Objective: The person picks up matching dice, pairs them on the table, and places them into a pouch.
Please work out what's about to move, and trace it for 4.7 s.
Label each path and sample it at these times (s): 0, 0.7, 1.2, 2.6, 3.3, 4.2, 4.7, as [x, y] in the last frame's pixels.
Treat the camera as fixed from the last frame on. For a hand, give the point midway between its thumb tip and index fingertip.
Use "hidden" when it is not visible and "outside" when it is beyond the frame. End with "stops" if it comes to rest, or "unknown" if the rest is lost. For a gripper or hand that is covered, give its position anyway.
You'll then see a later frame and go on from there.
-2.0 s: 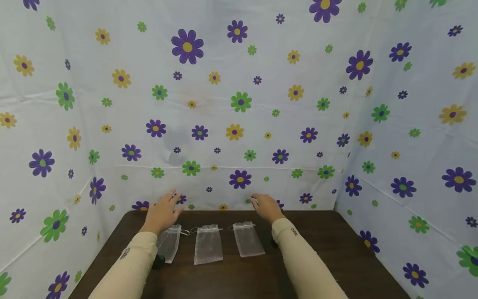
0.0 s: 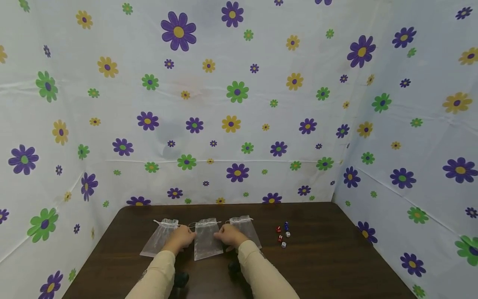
sheer white drawstring pouch: [208, 239] [206, 238] [204, 230] [205, 233] stops
left hand: [190, 240] [192, 238] [189, 230] [193, 242] [192, 246] [193, 245] [193, 232]

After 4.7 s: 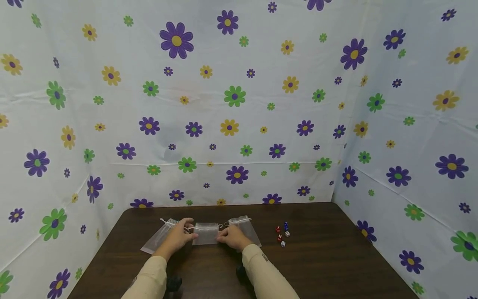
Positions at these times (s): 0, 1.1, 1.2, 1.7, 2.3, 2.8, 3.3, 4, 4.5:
right hand: [215, 242] [215, 244] [215, 244] [215, 244] [215, 245] [215, 247] [215, 247] [217, 243] [228, 228]

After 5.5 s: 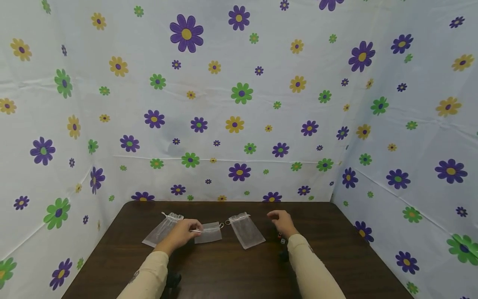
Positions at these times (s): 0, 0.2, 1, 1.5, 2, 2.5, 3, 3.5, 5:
right hand: [271, 221] [275, 222] [275, 227] [266, 225] [262, 227] [261, 228] [263, 225] [270, 224] [277, 236]

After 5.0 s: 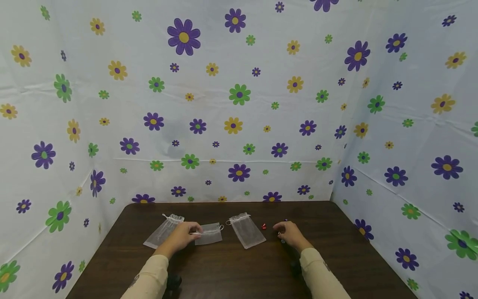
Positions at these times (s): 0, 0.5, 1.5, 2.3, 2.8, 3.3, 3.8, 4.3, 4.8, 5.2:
right hand: [277, 236] [276, 234] [269, 226] [266, 227] [265, 228] [265, 228] [265, 229] [264, 229] [262, 228] [260, 228]

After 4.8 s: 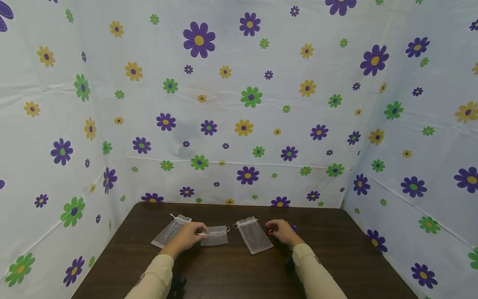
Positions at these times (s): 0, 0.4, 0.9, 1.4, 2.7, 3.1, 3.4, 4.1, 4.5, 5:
right hand: [270, 233] [268, 233] [268, 233] [267, 230] [251, 217] [243, 216] [238, 217] [229, 218] [222, 219] [216, 219]

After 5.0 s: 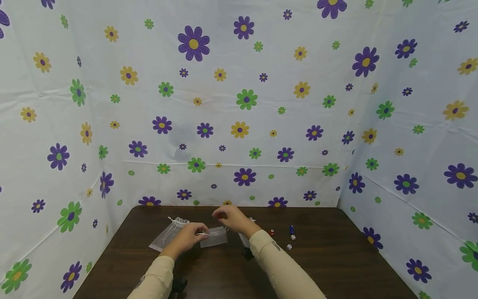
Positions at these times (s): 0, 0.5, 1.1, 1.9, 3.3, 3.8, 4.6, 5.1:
right hand: [214, 221] [213, 222] [215, 220] [228, 217] [266, 226] [268, 230] [270, 234] [271, 236]

